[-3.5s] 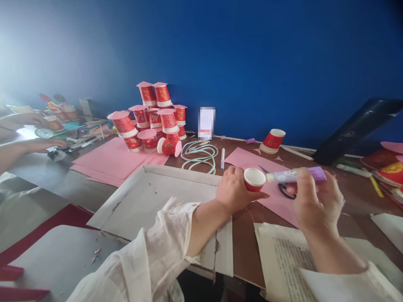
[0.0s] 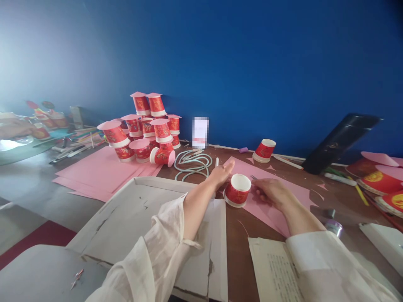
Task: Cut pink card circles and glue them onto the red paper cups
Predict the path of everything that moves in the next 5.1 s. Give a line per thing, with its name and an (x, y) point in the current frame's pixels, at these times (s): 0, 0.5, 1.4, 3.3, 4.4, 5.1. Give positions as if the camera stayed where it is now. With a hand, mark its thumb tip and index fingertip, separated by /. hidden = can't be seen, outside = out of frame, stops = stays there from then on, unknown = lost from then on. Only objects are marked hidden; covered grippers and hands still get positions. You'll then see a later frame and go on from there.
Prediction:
left hand: (236, 159)/(237, 170) (233, 158)/(233, 167) (233, 159)/(234, 169) (233, 175)/(228, 180) (241, 170)/(236, 175) (240, 173)/(235, 175)
right hand: (251, 182)/(254, 186) (261, 176)/(263, 174) unknown

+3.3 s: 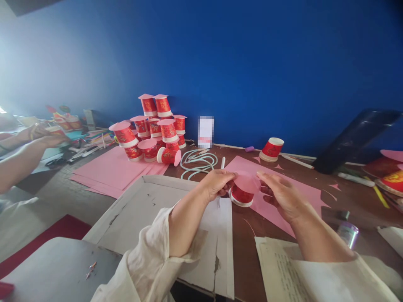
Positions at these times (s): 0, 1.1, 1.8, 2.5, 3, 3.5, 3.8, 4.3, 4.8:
left hand: (239, 174)/(234, 179) (247, 169)/(242, 174) (246, 172)/(241, 174) (243, 173)/(240, 174) (243, 173)/(240, 174) (243, 173)/(242, 175) (243, 173)/(244, 176) (242, 173)/(242, 176) (241, 172)/(238, 175)
right hand: (258, 175)/(258, 176) (260, 181)/(256, 176) (256, 184)/(251, 179) (252, 185)/(250, 180) (253, 183)/(248, 179) (259, 174)/(250, 166) (254, 175)/(242, 173) (257, 174)/(243, 174) (258, 175)/(243, 175)

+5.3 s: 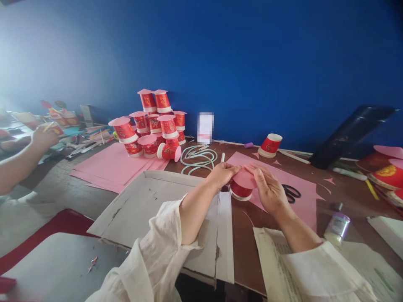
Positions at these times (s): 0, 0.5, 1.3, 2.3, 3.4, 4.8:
left hand: (241, 166)/(236, 170) (242, 166)/(237, 171) (239, 156)/(235, 167) (247, 176)/(236, 166) (252, 180)/(239, 162) (253, 180)/(248, 164)
right hand: (256, 171)/(244, 167) (253, 173)/(244, 167) (268, 171)/(264, 156) (253, 181)/(249, 167) (251, 179)/(256, 161) (250, 179)/(249, 166)

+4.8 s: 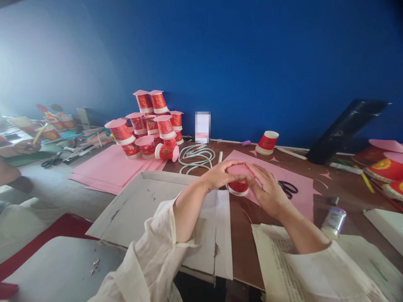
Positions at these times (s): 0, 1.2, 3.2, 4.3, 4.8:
red paper cup: (238, 186) hidden (136, 129) (140, 131) (140, 129)
pink card circle: (239, 171) hidden (131, 120) (137, 122) (137, 120)
right hand: (247, 176)/(246, 164) (275, 166)/(272, 157) (242, 177)/(241, 174) (240, 179)/(238, 178) (240, 180)/(238, 178)

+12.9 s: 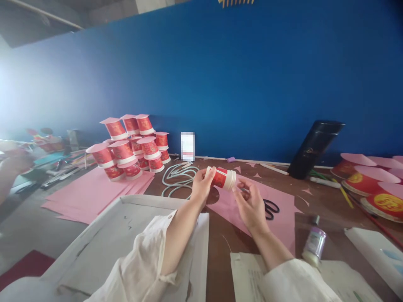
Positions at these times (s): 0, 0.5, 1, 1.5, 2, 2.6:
red paper cup: (220, 178) (221, 180) (204, 171) (224, 181) (240, 175) (192, 166)
red paper cup: (232, 180) (227, 186) (249, 172) (311, 192) stops
left hand: (215, 168)/(213, 172) (215, 169)/(212, 171) (201, 164)/(193, 163) (226, 182)/(217, 166) (234, 189)/(228, 172) (201, 167)/(186, 159)
right hand: (233, 187)/(236, 182) (230, 191)/(228, 191) (253, 183)/(249, 185) (238, 185)/(236, 187) (250, 184)/(253, 187) (235, 192)/(233, 184)

